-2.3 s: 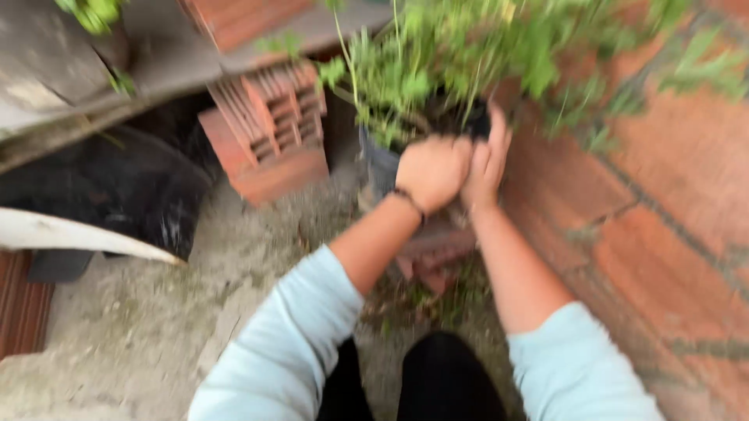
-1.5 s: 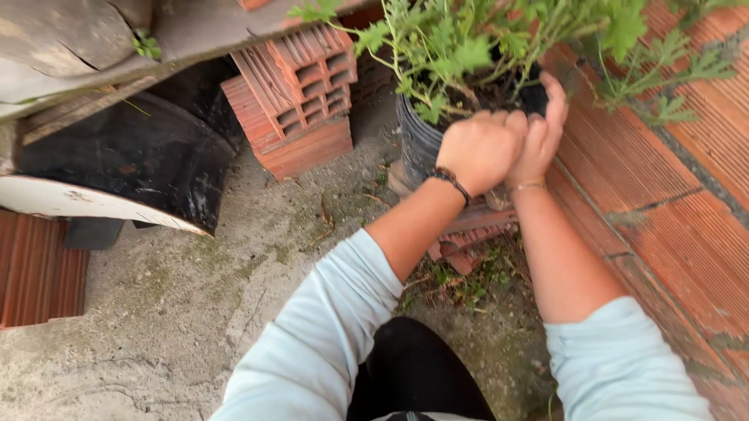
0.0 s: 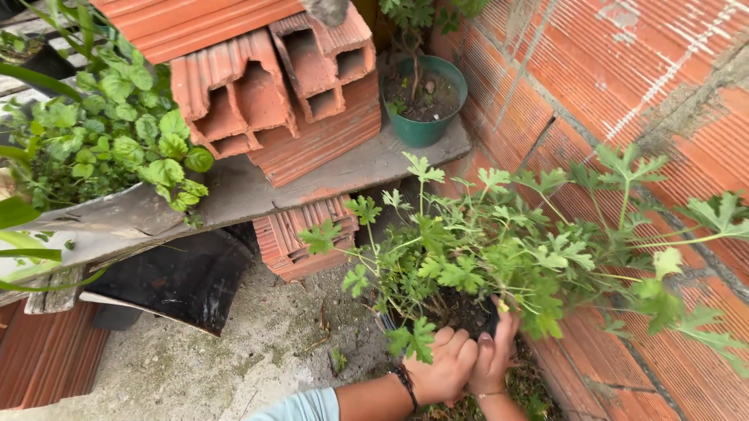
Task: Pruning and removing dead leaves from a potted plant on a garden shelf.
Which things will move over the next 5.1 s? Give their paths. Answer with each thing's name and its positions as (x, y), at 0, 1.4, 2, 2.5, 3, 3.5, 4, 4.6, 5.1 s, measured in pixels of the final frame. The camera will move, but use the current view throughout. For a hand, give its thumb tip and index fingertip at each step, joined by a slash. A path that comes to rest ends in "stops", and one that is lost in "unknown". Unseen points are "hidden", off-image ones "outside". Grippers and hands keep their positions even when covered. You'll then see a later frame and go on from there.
left hand: (468, 377)/(474, 342) (397, 382)/(435, 361) (395, 311)/(381, 278) (398, 306)/(388, 272) stops
right hand: (484, 332)/(498, 299) (490, 343)/(493, 310) (468, 333)/(469, 324) (450, 338)/(452, 328) (475, 330)/(484, 338) (459, 309)/(460, 302) (477, 313)/(471, 312) (447, 281)/(457, 275) (476, 307)/(477, 304)

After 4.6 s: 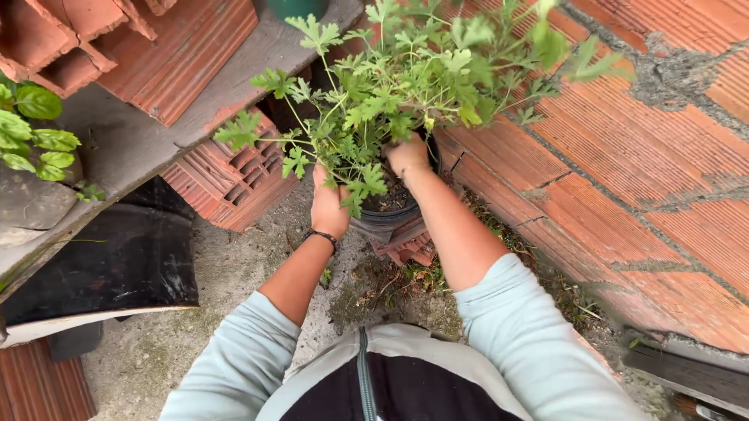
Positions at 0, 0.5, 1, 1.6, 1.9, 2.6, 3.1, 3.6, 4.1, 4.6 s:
left hand: (341, 187)/(317, 153) (343, 186)/(318, 158) (344, 181)/(337, 173) (343, 182)/(334, 161) (345, 182)/(333, 160) (346, 182)/(333, 175) (346, 183)/(331, 174) (346, 182)/(330, 174) (350, 185)/(337, 174) (350, 216)/(317, 189)
right hand: (385, 149)/(392, 140) (414, 152)/(415, 150) (386, 132)/(389, 138) (424, 139)/(434, 131) (433, 133)/(434, 140) (429, 112)/(421, 125) (444, 115)/(431, 128) (466, 106)/(466, 135) (452, 183)/(475, 164) (424, 171)/(434, 140)

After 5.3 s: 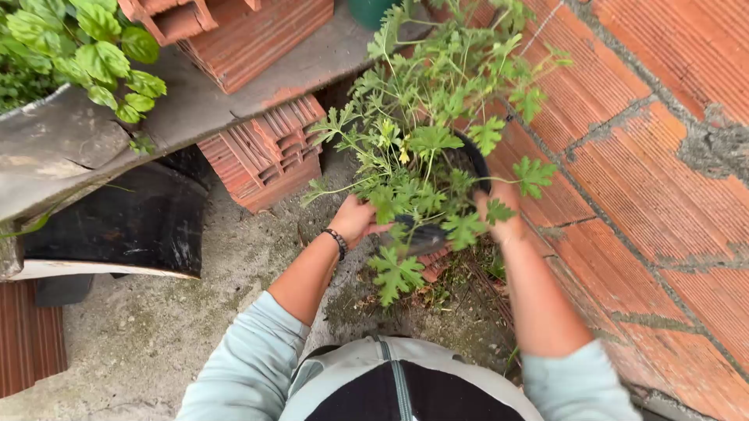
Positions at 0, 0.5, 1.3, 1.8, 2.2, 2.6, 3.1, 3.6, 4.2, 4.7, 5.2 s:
leafy plant in black pot: (433, 181) (440, 186) (446, 194) (441, 194) (443, 192) (442, 192) (440, 189) (445, 188) (444, 194) stops
small yellow leaf: (404, 156) (404, 156) (410, 196) (369, 147) hidden hidden hidden (273, 234) stops
left hand: (382, 203)/(384, 197) (416, 241)/(425, 234) (412, 182)/(398, 181) (357, 143)/(355, 147) (347, 166)/(341, 169) (370, 176)/(361, 186) (293, 172)/(281, 161) (421, 129)/(428, 117) (451, 116)/(449, 108) (440, 47)/(435, 59) (348, 189)/(346, 183)
right hand: (476, 195)/(482, 173) (492, 167)/(483, 145) (486, 177)/(484, 156) (485, 171)/(482, 157) (496, 160)/(487, 156) (487, 169)/(483, 158) (487, 172)/(484, 159) (487, 170)/(484, 159) (484, 184)/(486, 159) (483, 179)/(483, 157) (511, 206)/(516, 190)

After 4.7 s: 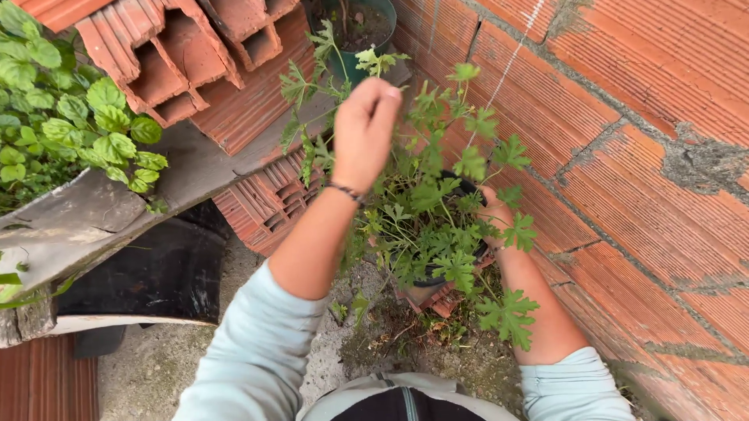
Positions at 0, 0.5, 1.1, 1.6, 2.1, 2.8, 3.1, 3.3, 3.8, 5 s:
leafy plant in black pot: (435, 225) (437, 226) (454, 214) (446, 232) (441, 235) (439, 236) (442, 235) (442, 239) (440, 233) (450, 286)
left hand: (397, 102)/(396, 112) (345, 228)/(343, 222) (400, 206)/(403, 189) (386, 286)/(383, 278) (381, 269)/(390, 262) (426, 277)/(419, 257) (424, 264)/(423, 259) (415, 270)/(416, 258) (402, 276)/(404, 277) (408, 231)/(410, 231)
right hand: (473, 208)/(471, 187) (498, 233)/(502, 217) (501, 245)/(491, 218) (499, 209)/(497, 188) (511, 222)/(499, 207) (515, 297)/(516, 285) (441, 300)/(438, 296) (443, 266)/(442, 261) (412, 306)/(409, 313) (418, 261)/(423, 253)

